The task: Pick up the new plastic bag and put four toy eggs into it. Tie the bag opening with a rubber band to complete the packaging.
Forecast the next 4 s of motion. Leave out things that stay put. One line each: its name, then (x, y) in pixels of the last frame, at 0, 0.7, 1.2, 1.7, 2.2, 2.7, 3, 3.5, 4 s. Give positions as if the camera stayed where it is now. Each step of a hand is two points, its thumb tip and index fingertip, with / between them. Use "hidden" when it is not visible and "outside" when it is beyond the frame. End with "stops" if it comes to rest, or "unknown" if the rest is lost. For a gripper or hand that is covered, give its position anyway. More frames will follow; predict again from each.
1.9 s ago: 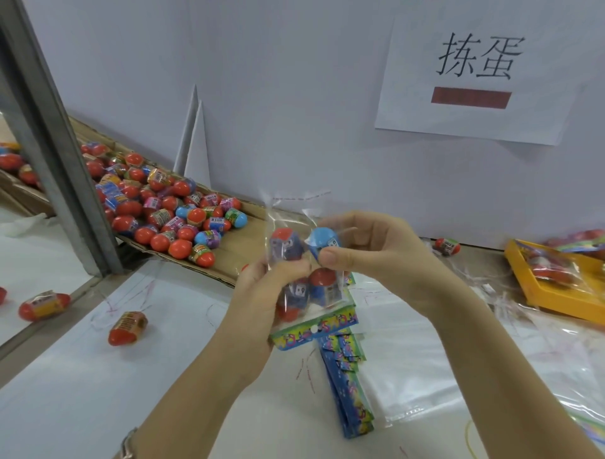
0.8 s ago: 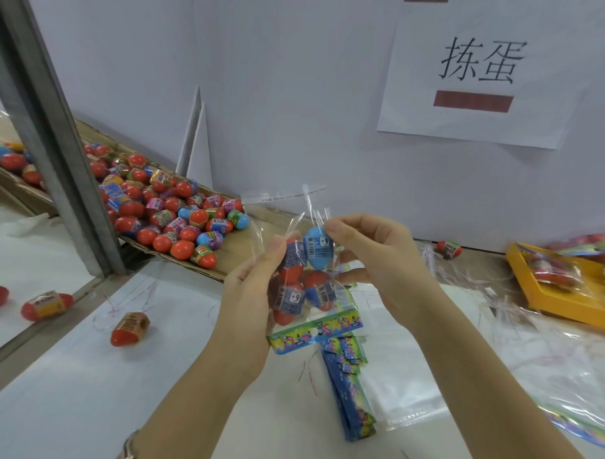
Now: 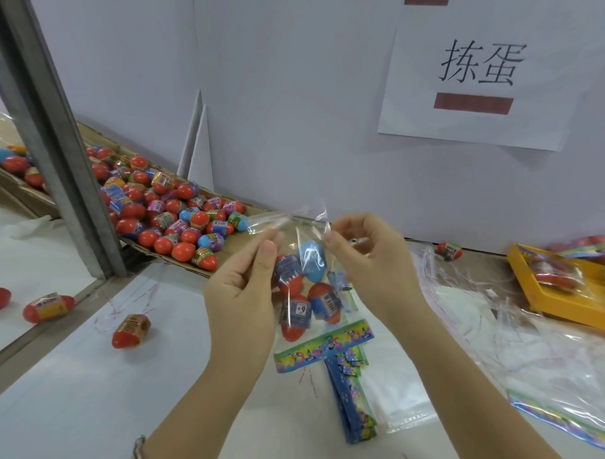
clear bag of four blue-labelled toy eggs: (310, 292) (315, 317) (324, 310) (284, 285) (303, 296) (311, 288) (316, 278) (336, 294) (346, 312)
thin adhesive backing strip: (284, 218) (313, 228) (336, 236) (427, 263) hidden hidden hidden hidden hidden
left hand: (269, 246)/(281, 228) (318, 268)/(305, 227) (312, 261)/(330, 228) (242, 232)/(241, 209) (267, 241)/(268, 216) (273, 235)/(285, 229) (276, 243)/(290, 235) (296, 255)/(311, 250) (329, 279)/(324, 261)
right hand: (327, 231)/(331, 230) (312, 228)/(309, 237) (357, 220)/(354, 225) (430, 269)/(429, 276) (451, 269)/(444, 248) (321, 244)/(316, 250) (340, 234)/(336, 235) (365, 256)/(361, 257) (361, 264)/(360, 258)

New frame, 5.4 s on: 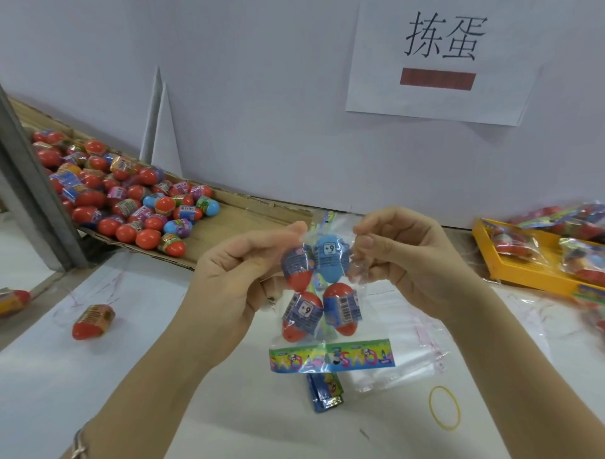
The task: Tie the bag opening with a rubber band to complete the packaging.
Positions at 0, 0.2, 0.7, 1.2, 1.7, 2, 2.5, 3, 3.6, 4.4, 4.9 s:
clear bag of four blue-labelled toy eggs: (321, 298) (322, 301) (327, 305) (329, 308) (334, 291) (330, 291) (336, 291) (339, 276) (336, 258) (309, 218) (518, 259)
left hand: (277, 250)/(301, 242) (277, 260)/(281, 273) (279, 252)/(306, 245) (263, 267)/(278, 278) (317, 283)/(295, 240) (321, 278)/(318, 245) (331, 293)/(326, 247) (283, 237)/(295, 255) (280, 255)/(273, 246) (272, 244)/(289, 234) unknown
right hand: (363, 242)/(357, 231) (365, 244)/(360, 238) (364, 244)/(359, 244) (361, 255)/(371, 259) (369, 246)/(383, 260) (368, 257)/(388, 262) (380, 273)/(366, 257) (377, 262)/(366, 252) (363, 242)/(365, 235) (324, 246)/(313, 243) (561, 271)/(544, 279)

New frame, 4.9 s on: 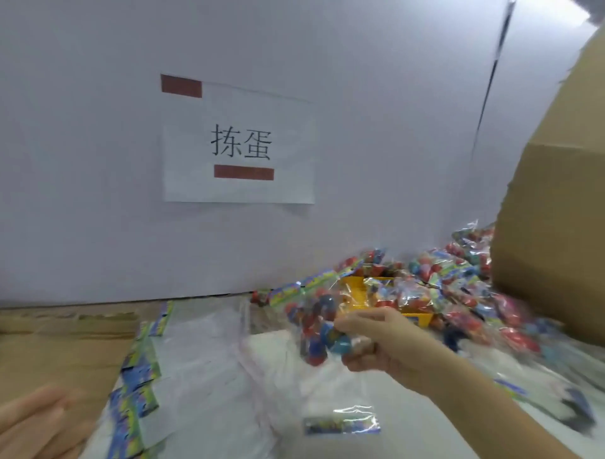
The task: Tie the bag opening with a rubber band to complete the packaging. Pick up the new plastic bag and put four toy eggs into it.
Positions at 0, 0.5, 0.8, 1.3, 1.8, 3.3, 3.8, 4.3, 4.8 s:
clear bag of four blue-labelled toy eggs: (317, 320) (499, 421) hidden hidden hidden hidden hidden hidden hidden
clear plastic bag with colorful header: hidden (204, 455) (205, 457) outside (104, 428) outside (36, 430) (27, 442) outside
red toy egg with grey-green label: outside outside outside outside outside hidden (48, 321) (23, 350) (23, 379)
right hand: (331, 330)/(328, 337) (231, 410)/(229, 362) (192, 404)/(184, 397) (132, 402)/(102, 411) (119, 393)/(130, 375) (86, 316)/(69, 324) (48, 321)/(37, 294) (21, 362)/outside outside/(8, 359)

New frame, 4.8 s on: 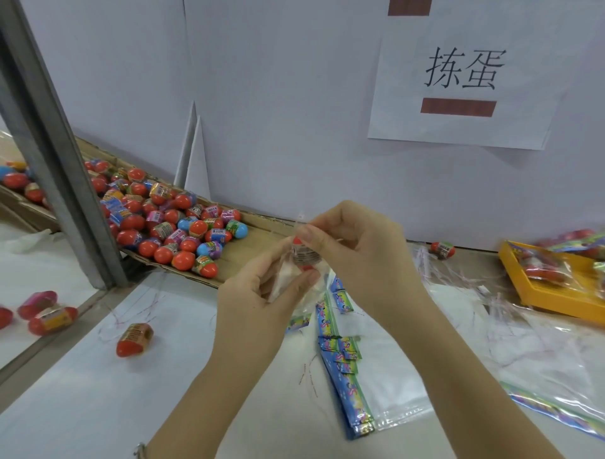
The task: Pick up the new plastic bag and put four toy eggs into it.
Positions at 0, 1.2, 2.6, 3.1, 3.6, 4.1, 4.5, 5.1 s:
clear plastic bag with colorful header: (301, 279) (294, 258) (251, 233) (310, 263) (321, 270) (325, 263) (319, 266) (298, 250)
red toy egg with grey-green label: (305, 253) (276, 265) (228, 247) (294, 280) (299, 286) (294, 278) (295, 279) (281, 270)
red toy egg with green label: (205, 267) (205, 267) hidden (384, 173) (346, 238) (323, 248) (328, 274) (316, 270)
left hand: (315, 275)/(302, 235) (287, 256)/(292, 249) (256, 255)/(245, 224) (319, 297)/(305, 253) (330, 303)/(317, 249) (326, 294)/(316, 248) (327, 291)/(309, 236) (307, 277)/(310, 247)
right hand: (295, 230)/(304, 234) (288, 263)/(278, 258) (261, 250)/(256, 247) (387, 168)/(388, 138) (346, 233)/(340, 224) (292, 261)/(294, 249) (292, 250)/(298, 222) (304, 246)/(296, 229)

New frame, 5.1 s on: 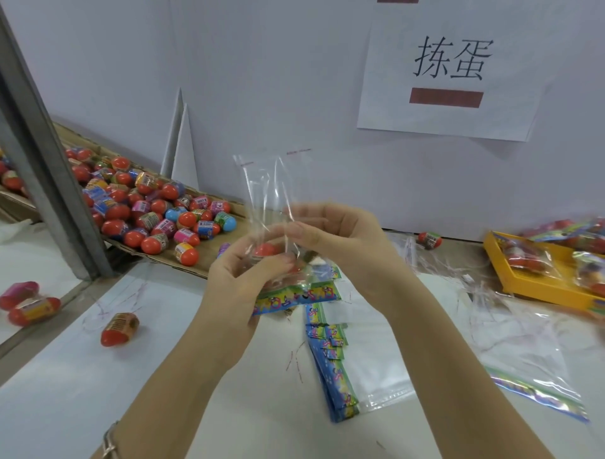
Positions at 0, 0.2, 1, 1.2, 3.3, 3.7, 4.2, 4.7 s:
clear plastic bag with colorful header: (284, 237) (264, 236) (270, 237) (265, 239) (225, 229) (297, 273) stops
red toy egg with grey-green label: (266, 256) (248, 256) (262, 260) (267, 275) (224, 261) (277, 280) (282, 286) (278, 283)
red toy egg with green label: (301, 256) (286, 241) (292, 242) (288, 246) (245, 245) (304, 298) (307, 291) (308, 296)
blue toy egg with purple label: (224, 249) hidden hidden hidden (290, 219) (333, 170) (304, 223) (287, 258)
left hand: (292, 264)/(296, 234) (282, 262)/(277, 241) (282, 254)/(287, 226) (279, 251)/(284, 226) (242, 229)/(246, 209) (316, 277)/(307, 238) (325, 288)/(318, 260) (316, 271)/(319, 266)
right hand: (289, 232)/(283, 216) (293, 239)/(286, 215) (301, 232)/(291, 228) (292, 245)/(285, 231) (286, 213)/(289, 202) (332, 173)/(322, 150) (301, 227)/(291, 207) (285, 223)/(291, 249)

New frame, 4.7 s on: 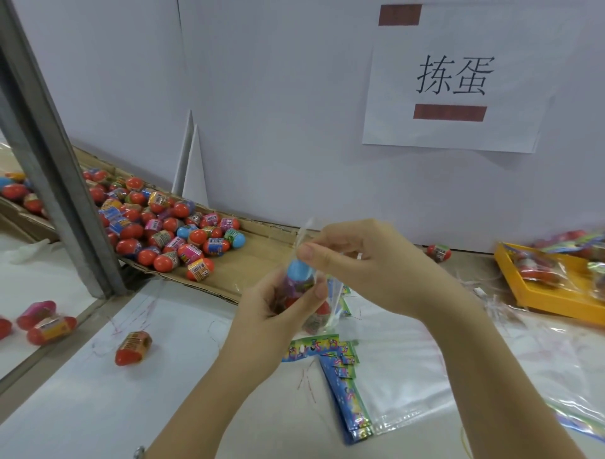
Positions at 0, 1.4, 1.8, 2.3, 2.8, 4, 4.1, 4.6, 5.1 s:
clear plastic bag with colorful header: (307, 295) (242, 259) (291, 283) (301, 291) (302, 292) (300, 289) (297, 286) (290, 289) (303, 310)
red toy egg with grey-green label: (288, 304) (229, 281) hidden hidden hidden (286, 304) (282, 301) (275, 306) hidden
red toy egg with green label: (319, 316) (257, 274) (292, 303) (309, 307) (310, 307) (313, 298) (306, 293) (298, 310) (306, 325)
blue toy egg with purple label: (298, 279) (214, 240) (268, 265) (288, 267) (289, 268) (272, 267) (265, 263) (275, 272) hidden
red toy egg with orange label: (199, 270) (281, 220) (334, 195) (316, 232) (315, 245) (312, 270) (305, 259) (302, 278) (312, 301)
left hand: (326, 290)/(328, 285) (245, 246)/(240, 223) (299, 272)/(296, 256) (313, 280)/(311, 252) (315, 283)/(311, 255) (298, 271)/(295, 240) (291, 267)/(291, 239) (260, 251)/(278, 234) (304, 263)/(291, 224)
right hand: (295, 245)/(301, 270) (277, 207)/(280, 205) (334, 182)/(329, 158) (310, 221)/(309, 209) (309, 231)/(306, 227) (286, 237)/(300, 202) (276, 276)/(283, 241) (306, 213)/(322, 193) (287, 227)/(284, 224)

